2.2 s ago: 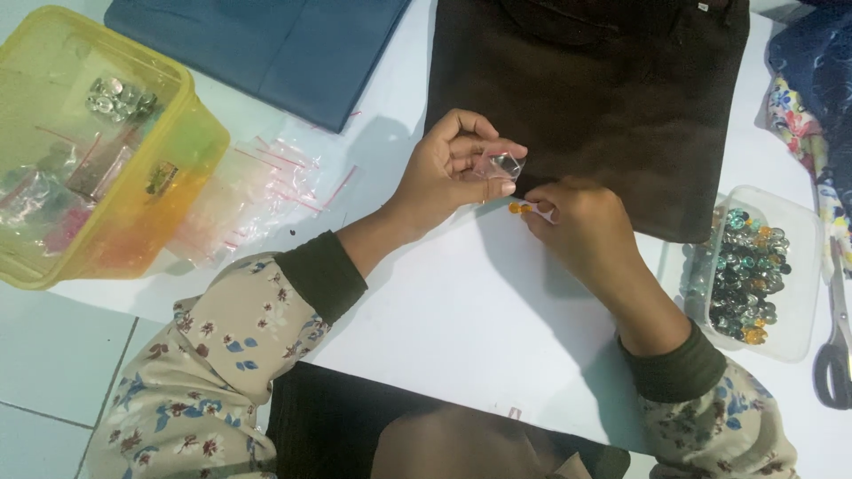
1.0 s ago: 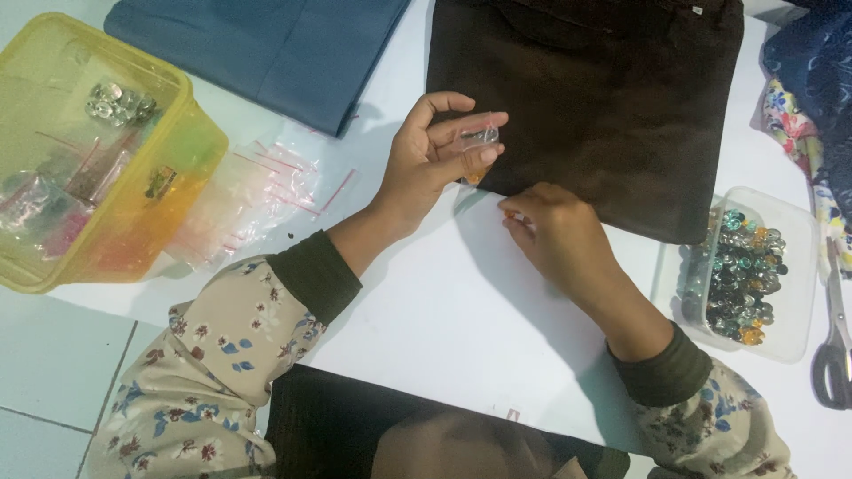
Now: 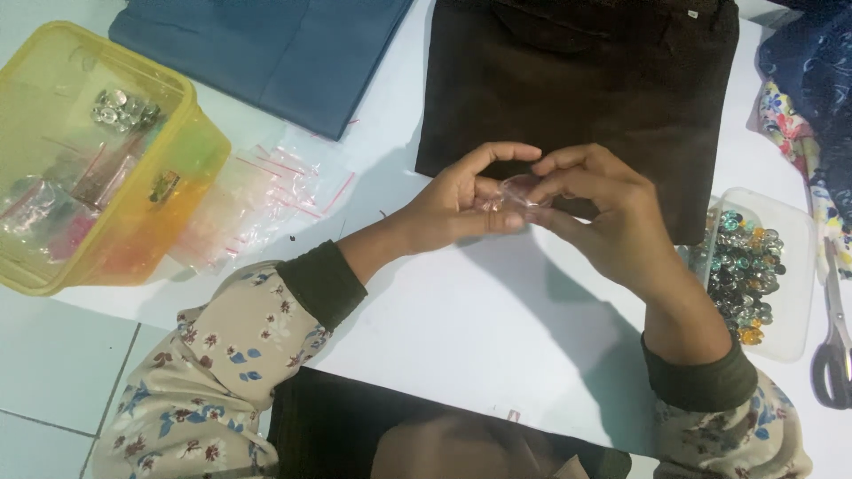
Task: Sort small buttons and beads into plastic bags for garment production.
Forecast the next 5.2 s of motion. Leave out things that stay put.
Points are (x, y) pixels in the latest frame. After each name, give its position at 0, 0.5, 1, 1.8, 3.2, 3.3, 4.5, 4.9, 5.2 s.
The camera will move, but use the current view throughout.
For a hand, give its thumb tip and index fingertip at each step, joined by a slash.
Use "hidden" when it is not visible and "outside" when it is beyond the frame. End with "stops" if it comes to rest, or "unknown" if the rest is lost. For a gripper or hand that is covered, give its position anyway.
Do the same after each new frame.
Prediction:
small clear zip bag: (514, 196) (529, 191) (522, 202) (298, 214) (149, 201) (146, 203) hidden hidden hidden
left hand: (521, 226)/(534, 151) (521, 232)/(529, 173) (522, 188)/(521, 188) (243, 186)/(279, 198) (119, 208)/(108, 201) (107, 205)/(99, 197) (729, 238)/(737, 252) (759, 233)/(767, 235) (737, 246)/(748, 243)
right hand: (525, 214)/(530, 195) (564, 190)/(572, 168) (534, 189)/(539, 184) (330, 181)/(328, 160) (151, 203)/(155, 191) (156, 199)/(161, 190) (837, 255)/(837, 236) (803, 271)/(789, 240) (788, 271)/(777, 252)

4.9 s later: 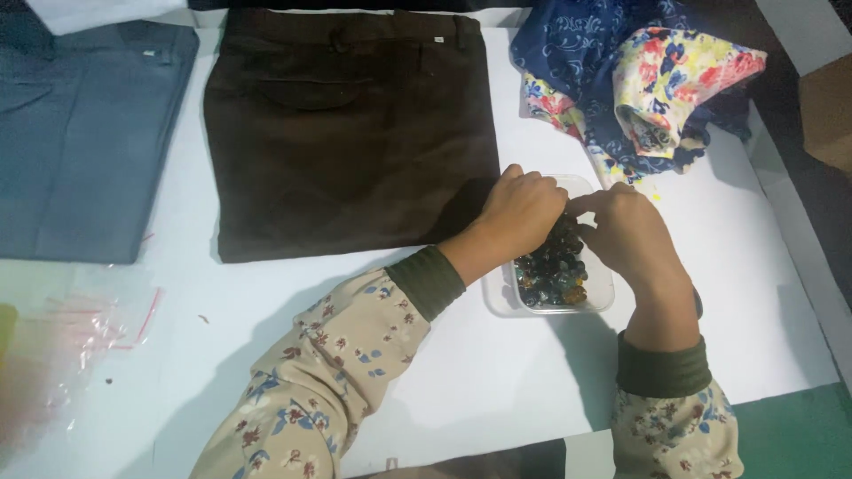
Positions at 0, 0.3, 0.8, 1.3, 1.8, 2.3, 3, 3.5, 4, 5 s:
left hand: (545, 209)/(552, 208) (537, 224)/(544, 218) (541, 211)/(554, 212) (541, 234)/(544, 228) (535, 229)/(534, 229) (505, 228)/(507, 219) (328, 275)/(329, 267) (325, 276)/(326, 259) (373, 268)/(382, 243) (541, 202)/(541, 208)
right hand: (583, 229)/(566, 208) (573, 234)/(562, 221) (571, 233)/(566, 215) (561, 228)/(555, 213) (561, 227)/(552, 206) (544, 191)/(555, 181) (345, 274)/(344, 269) (343, 266)/(336, 270) (388, 252)/(388, 246) (559, 208)/(566, 209)

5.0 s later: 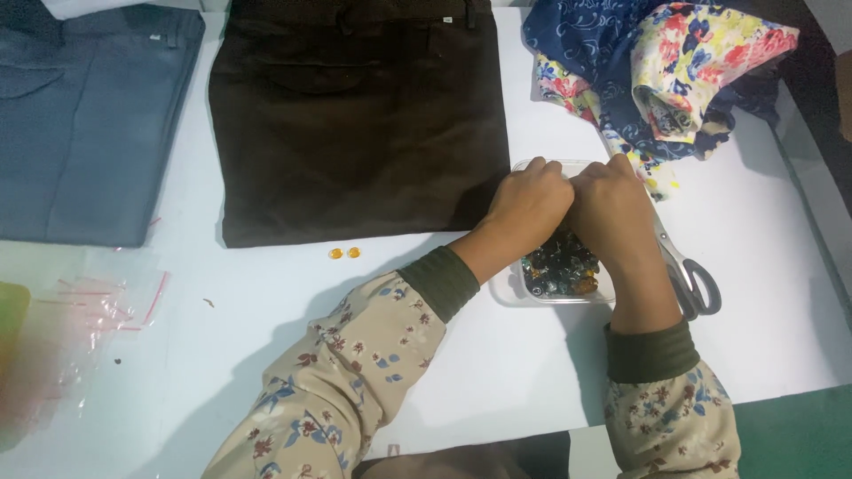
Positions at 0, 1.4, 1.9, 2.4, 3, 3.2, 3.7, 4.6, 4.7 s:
round amber button: hidden (502, 221) (329, 279) stops
left hand: (552, 193)/(552, 199) (506, 230)/(501, 215) (331, 289)/(326, 272) (328, 285)/(317, 264) (356, 289)/(356, 269) (442, 277)/(450, 265) (516, 223)/(529, 235) (515, 215)/(531, 225) (532, 206)/(542, 214)
right hand: (572, 199)/(578, 200) (542, 182)/(543, 166) (372, 280)/(355, 270) (346, 273)/(327, 269) (380, 265)/(371, 267) (509, 200)/(496, 195) (583, 229)/(559, 218) (579, 212)/(565, 202) (580, 207)/(566, 199)

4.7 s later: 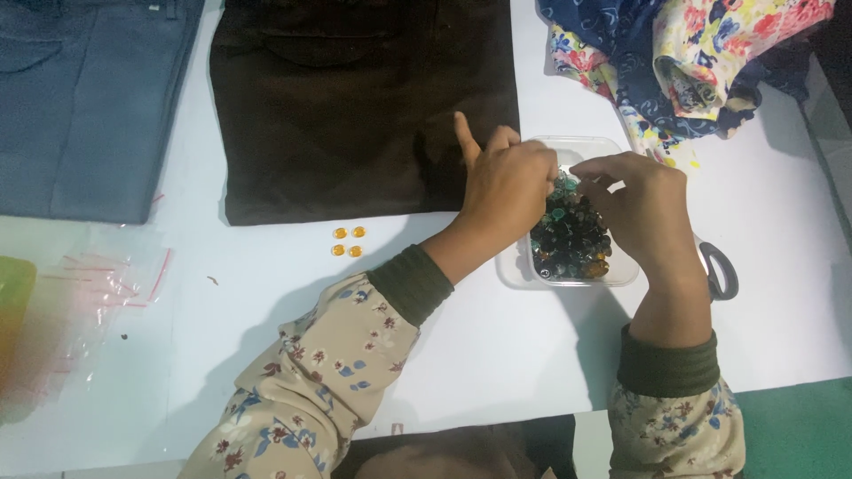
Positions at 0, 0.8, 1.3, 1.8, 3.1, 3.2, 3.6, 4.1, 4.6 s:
left hand: (540, 182)/(551, 190) (334, 266)/(334, 261) (331, 268)/(331, 267) (331, 270)/(326, 267) (531, 262)/(543, 272) (539, 248)/(549, 262) (533, 245)/(547, 255) (539, 249)/(552, 261) (397, 294)/(403, 295)
right hand: (591, 183)/(577, 174) (382, 269)/(377, 260) (353, 271)/(349, 262) (354, 264)/(345, 261) (597, 266)/(580, 269) (595, 270)/(585, 272) (595, 261)/(593, 261) (601, 263)/(589, 267) (437, 271)/(435, 251)

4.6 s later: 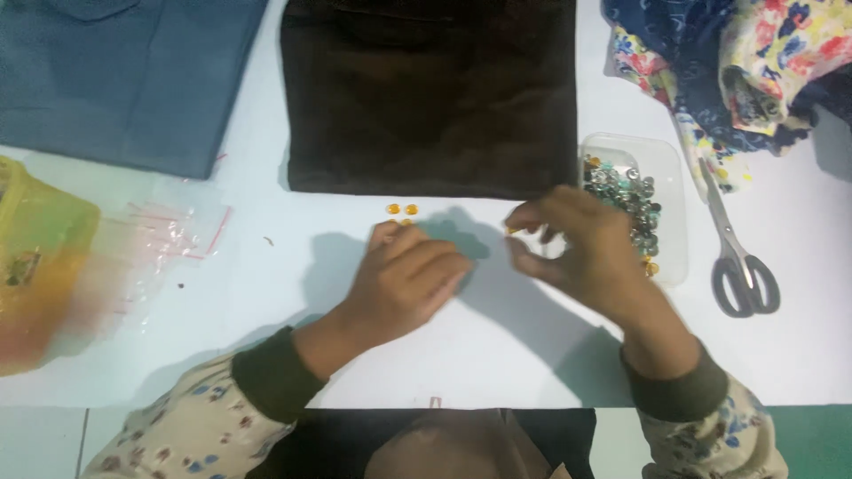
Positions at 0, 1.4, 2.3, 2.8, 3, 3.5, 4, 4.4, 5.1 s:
small clear zip bag: hidden hidden (104, 299) (83, 300) (61, 303) (215, 248) (356, 184) (360, 210) (357, 224)
round amber button: (511, 230) (401, 245) stops
left hand: (460, 265)/(468, 266) (345, 268)/(344, 243) (84, 310)/(80, 302) (61, 302)/(62, 304) (68, 301)/(50, 302) (165, 246)/(180, 233) (359, 194)/(338, 189) (371, 218)/(346, 213) (370, 242)/(351, 223)
right hand: (502, 246)/(504, 226) (371, 275)/(373, 277) (113, 287)/(106, 282) (86, 284)/(90, 279) (81, 277)/(63, 277) (253, 242)/(249, 246) (373, 193)/(383, 151) (366, 212)/(365, 195) (362, 227)/(366, 225)

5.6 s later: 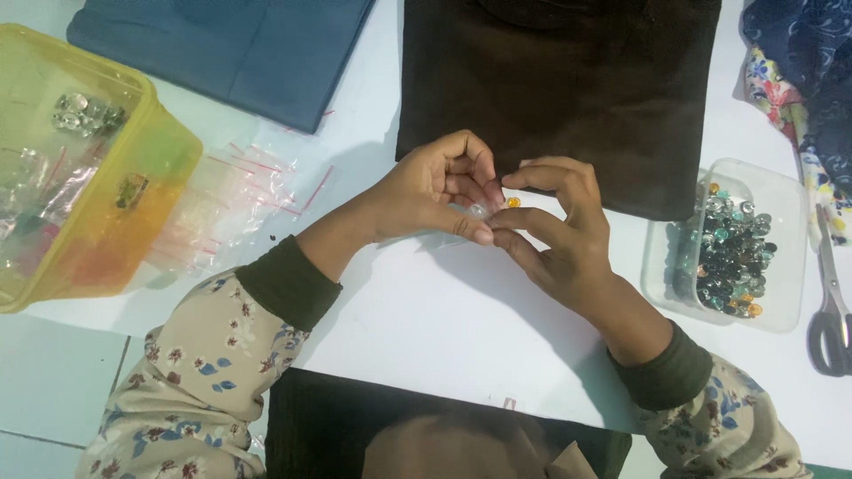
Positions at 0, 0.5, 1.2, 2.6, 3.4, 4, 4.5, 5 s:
small clear zip bag: (475, 217) (481, 220) (469, 222) (465, 192) (469, 199) (468, 192) (490, 231) (484, 244)
left hand: (496, 244)/(494, 175) (491, 246)/(496, 179) (486, 246)/(492, 210) (478, 226)/(490, 161) (491, 212)/(497, 162) (488, 206)/(492, 147) (508, 251)/(516, 183) (502, 269)/(522, 199)
right hand: (486, 227)/(494, 221) (494, 230)/(500, 233) (497, 221)/(490, 236) (501, 245)/(498, 234) (519, 217)/(520, 202) (490, 245)/(486, 239) (518, 221)/(522, 218) (500, 246)/(505, 239)

